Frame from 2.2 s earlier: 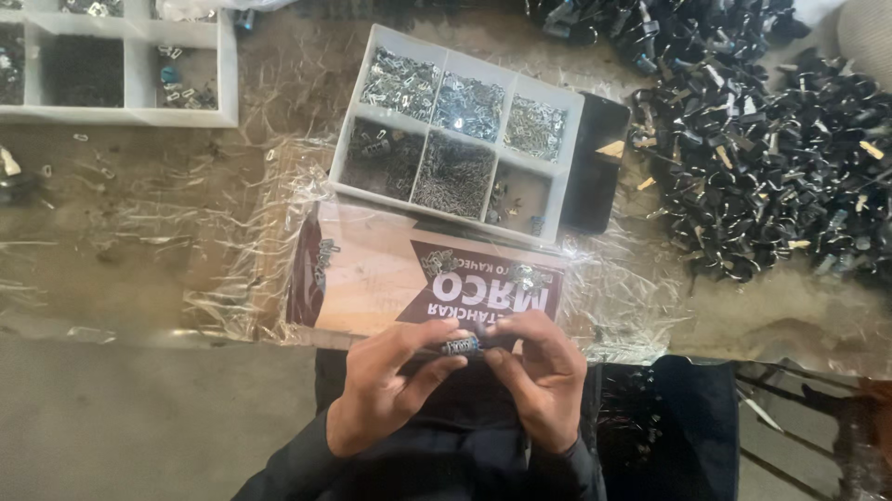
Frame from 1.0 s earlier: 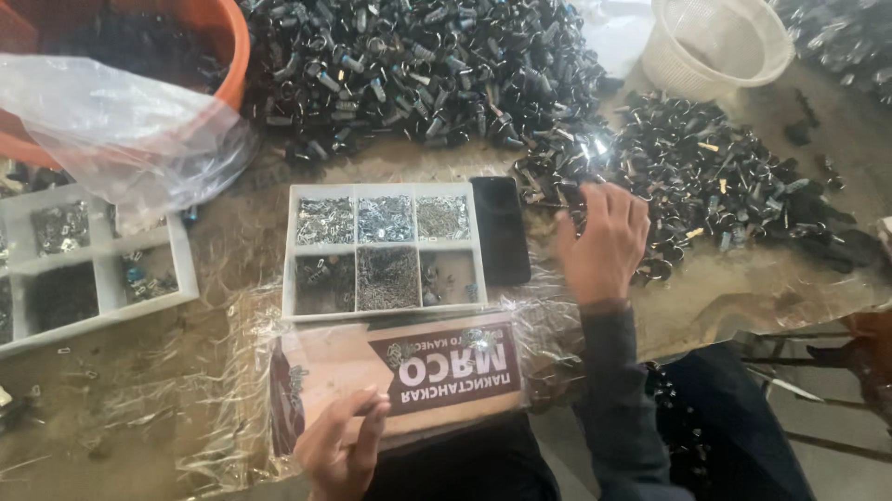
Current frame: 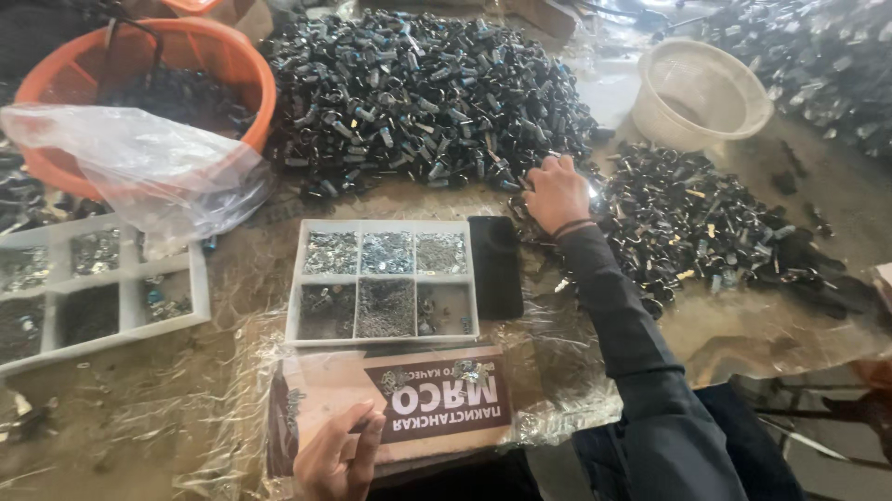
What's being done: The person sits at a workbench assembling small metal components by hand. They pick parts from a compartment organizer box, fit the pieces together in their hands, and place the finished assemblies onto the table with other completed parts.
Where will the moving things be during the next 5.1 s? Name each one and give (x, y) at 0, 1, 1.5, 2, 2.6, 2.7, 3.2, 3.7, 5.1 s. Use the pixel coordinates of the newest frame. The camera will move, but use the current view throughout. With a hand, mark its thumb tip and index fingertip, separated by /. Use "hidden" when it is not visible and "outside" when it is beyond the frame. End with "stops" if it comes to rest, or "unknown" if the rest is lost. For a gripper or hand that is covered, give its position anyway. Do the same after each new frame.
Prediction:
black-headed keys on ring: hidden hidden hidden (558, 264) (594, 347) (588, 346) (576, 345) (578, 331) (578, 331)
left hand: (379, 416)/(368, 399) (385, 426)/(372, 409) (379, 418)/(366, 403) (374, 419)/(363, 407) (357, 337)/(362, 316) (365, 324)/(374, 306) (466, 324)/(458, 325) (464, 387)/(489, 349) (367, 304)/(361, 265)
right hand: (518, 190)/(526, 179) (562, 164)/(573, 161) (506, 136)/(514, 127) (552, 269)/(537, 254) (580, 347)/(576, 333) (580, 345)/(577, 333) (595, 355)/(599, 342) outside (382, 291)/(384, 279)

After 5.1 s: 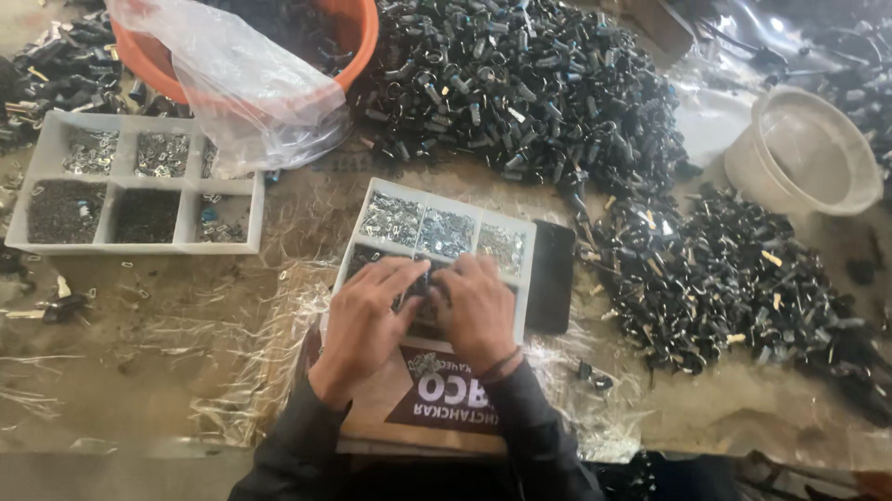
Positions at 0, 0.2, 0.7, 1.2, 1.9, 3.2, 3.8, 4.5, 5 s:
metal lock cylinder with blue end: (424, 283) (431, 264) (431, 254) (436, 253) (440, 256) (433, 253) stops
left hand: (418, 302)/(423, 262) (428, 283)/(424, 246) (435, 267)/(423, 233) (434, 268)/(424, 233) (429, 271)/(436, 238) (426, 271)/(428, 241) (427, 269)/(422, 233) (431, 270)/(425, 236) (433, 272)/(427, 237)
right hand: (433, 290)/(437, 278) (450, 264)/(451, 254) (445, 258)/(438, 256) (451, 267)/(451, 254) (448, 269)/(454, 252) (442, 267)/(441, 260) (447, 251)/(451, 244) (448, 258)/(447, 264) (448, 254)/(449, 262)

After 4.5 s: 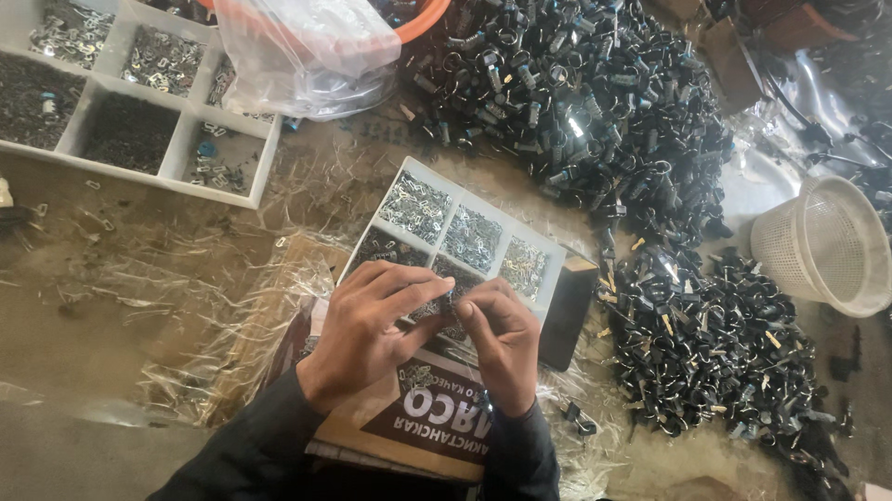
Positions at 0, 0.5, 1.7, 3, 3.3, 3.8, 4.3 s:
right hand: (462, 306)/(458, 311) (464, 303)/(461, 310) (464, 321)/(463, 324) (455, 300)/(460, 282) (464, 299)/(468, 287) (459, 311)/(455, 307) (453, 313)/(454, 308)

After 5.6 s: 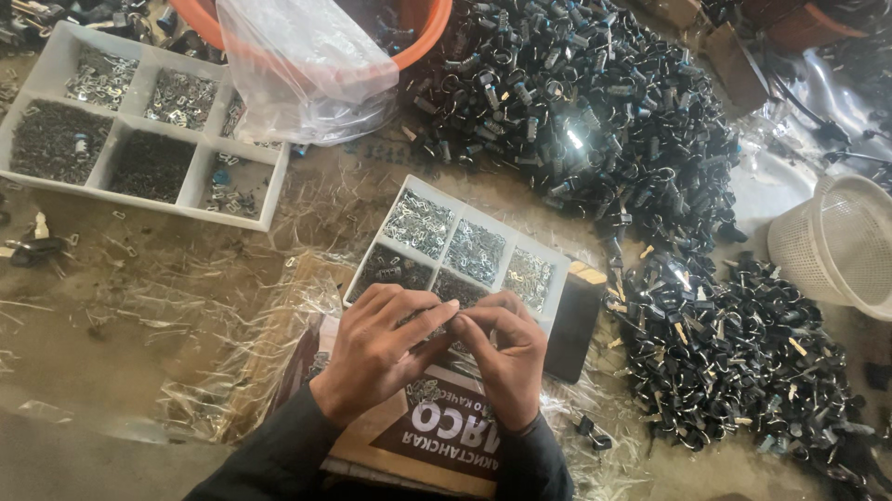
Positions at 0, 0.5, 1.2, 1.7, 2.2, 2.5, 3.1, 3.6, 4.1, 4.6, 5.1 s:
metal lock cylinder with blue end: (454, 320) (451, 331) (433, 431) outside outside outside outside outside outside outside outside
left hand: (450, 340)/(453, 303) (448, 350)/(443, 315) (434, 461)/(445, 421) outside outside outside outside outside outside outside outside/(277, 494)
right hand: (459, 322)/(458, 317) (464, 314)/(467, 316) (441, 444)/(448, 411) outside outside outside outside outside (269, 478)/(294, 425) outside outside

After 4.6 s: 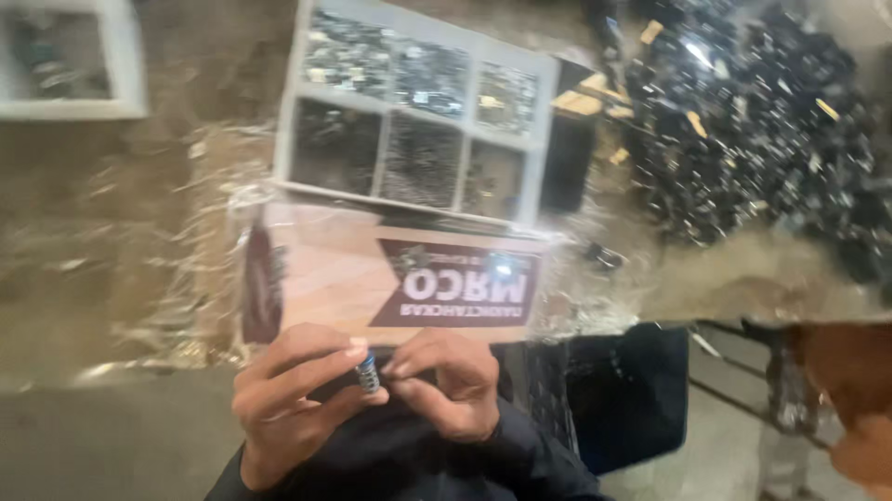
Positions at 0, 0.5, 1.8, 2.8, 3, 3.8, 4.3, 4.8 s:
metal lock cylinder with blue end: (367, 372) (334, 348) (328, 396) (424, 421) (430, 433) (449, 405) (476, 381) (483, 379)
left hand: (384, 393)/(358, 348) (353, 365)/(315, 329) (349, 406)/(314, 371) (428, 438)/(420, 401) (431, 450)/(425, 410) (449, 424)/(448, 382) (476, 403)/(477, 360) (485, 402)/(486, 359)
right hand: (396, 380)/(401, 368) (424, 342)/(428, 338) (386, 356)/(379, 348) (449, 428)/(456, 426) (442, 422)/(458, 423) (488, 359)/(519, 330) (477, 356)/(530, 307) (510, 357)/(523, 353)

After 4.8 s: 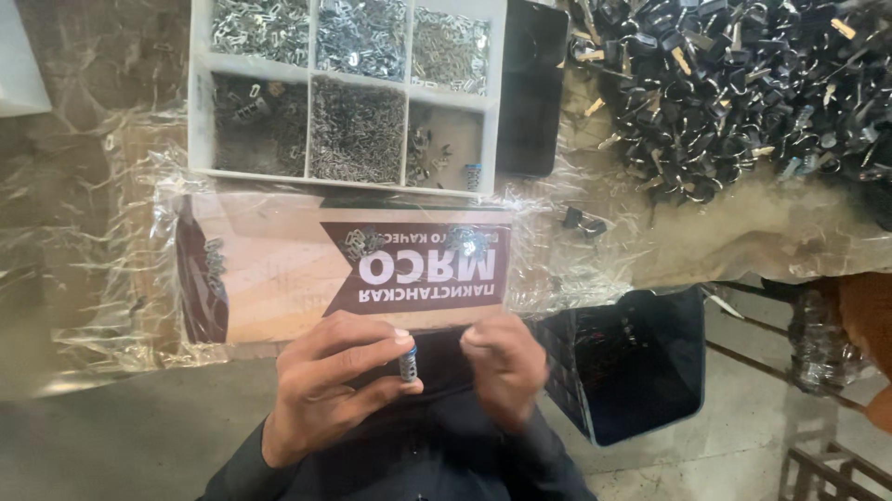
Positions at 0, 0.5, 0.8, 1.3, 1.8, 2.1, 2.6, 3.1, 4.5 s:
metal lock cylinder with blue end: (407, 363) (423, 373) (420, 367) (394, 369) (430, 361) (415, 369) (73, 441) (141, 408) (197, 362)
left hand: (414, 387)/(405, 340) (427, 398)/(415, 350) (417, 385)/(412, 351) (404, 388)/(390, 345) (435, 384)/(428, 337) (423, 388)/(400, 354) (127, 446)/(27, 433) (183, 413)/(108, 393) (230, 379)/(167, 344)
right hand: (457, 334)/(468, 330) (437, 372)/(446, 374) (440, 374)/(426, 366) (549, 249)/(577, 225) (576, 251)/(607, 234) (421, 359)/(419, 334) (180, 340)/(184, 264) (221, 312)/(217, 285) (210, 303)/(197, 240)

